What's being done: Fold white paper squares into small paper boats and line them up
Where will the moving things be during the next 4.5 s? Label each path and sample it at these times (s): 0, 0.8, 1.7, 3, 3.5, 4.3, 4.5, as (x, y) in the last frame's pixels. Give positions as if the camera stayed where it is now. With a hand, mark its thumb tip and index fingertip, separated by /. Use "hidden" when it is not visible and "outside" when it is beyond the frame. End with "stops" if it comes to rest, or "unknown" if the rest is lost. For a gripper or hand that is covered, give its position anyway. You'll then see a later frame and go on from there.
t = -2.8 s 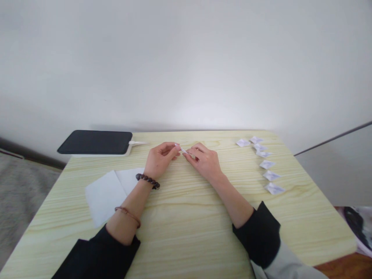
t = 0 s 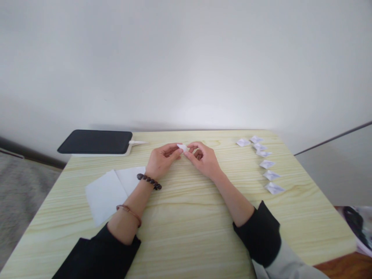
small white folded paper boat: (183, 148) (184, 149) (186, 152) (183, 151) (185, 153) stops
left hand: (185, 150)/(184, 145) (185, 152)/(185, 145) (188, 153)/(186, 146) (187, 154)/(185, 153) (190, 158)/(187, 155) (187, 154)/(187, 158) (186, 152)/(186, 156)

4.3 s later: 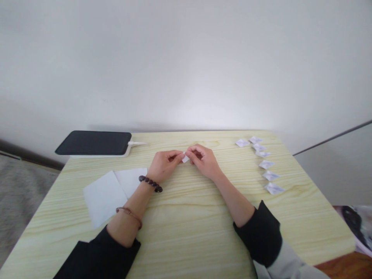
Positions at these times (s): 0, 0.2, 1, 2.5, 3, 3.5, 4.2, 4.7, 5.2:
small white folded paper boat: (185, 157) (185, 156) (185, 152) (185, 152) (184, 155) (184, 157) (185, 157) (181, 147) (184, 149)
left hand: (186, 154)/(187, 159) (186, 153)/(185, 157) (185, 151)/(184, 152) (185, 151)/(184, 153) (186, 151)/(183, 152) (185, 153)/(184, 153) (184, 153)/(184, 154) (174, 142)/(172, 143) (184, 155)/(181, 149)
right hand: (186, 153)/(187, 156) (186, 152)/(187, 154) (183, 158)/(186, 163) (182, 159)/(185, 165) (185, 153)/(185, 156) (187, 153)/(186, 155) (187, 154)/(187, 156) (191, 147)/(190, 149) (193, 147)/(191, 148)

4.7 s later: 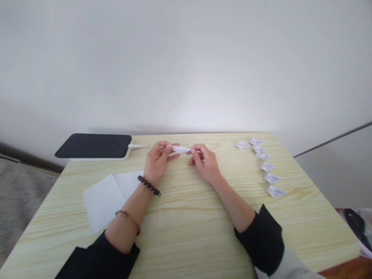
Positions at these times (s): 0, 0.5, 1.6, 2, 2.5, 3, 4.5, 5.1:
small white folded paper boat: (181, 150) (184, 152) (182, 154) (184, 155) stops
left hand: (174, 145)/(172, 146) (184, 158)/(181, 152) (185, 156)/(180, 156) (182, 156)/(179, 155) (181, 152)/(180, 150) (184, 157)/(186, 154) (182, 157)/(181, 156) (185, 157)/(180, 155)
right hand: (192, 150)/(190, 152) (193, 150)/(191, 151) (186, 157)/(185, 157) (185, 155)/(190, 155) (188, 151)/(192, 152) (187, 155)/(184, 152) (185, 156)/(184, 158) (186, 155)/(187, 155)

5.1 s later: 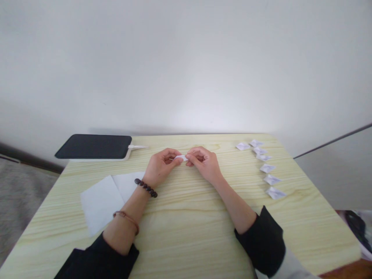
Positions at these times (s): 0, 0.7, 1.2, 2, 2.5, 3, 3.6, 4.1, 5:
right hand: (186, 156)/(187, 156) (185, 158)/(183, 156) (184, 158)/(183, 160) (184, 158)/(182, 158) (184, 158)/(182, 157) (183, 158)/(182, 160) stops

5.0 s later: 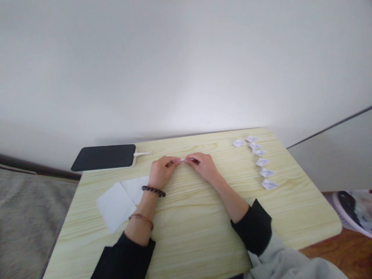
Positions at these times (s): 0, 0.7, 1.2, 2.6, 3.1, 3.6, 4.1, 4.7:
right hand: (184, 161)/(184, 163) (188, 157)/(188, 156) (186, 160)/(185, 159) (187, 162)/(184, 162) stops

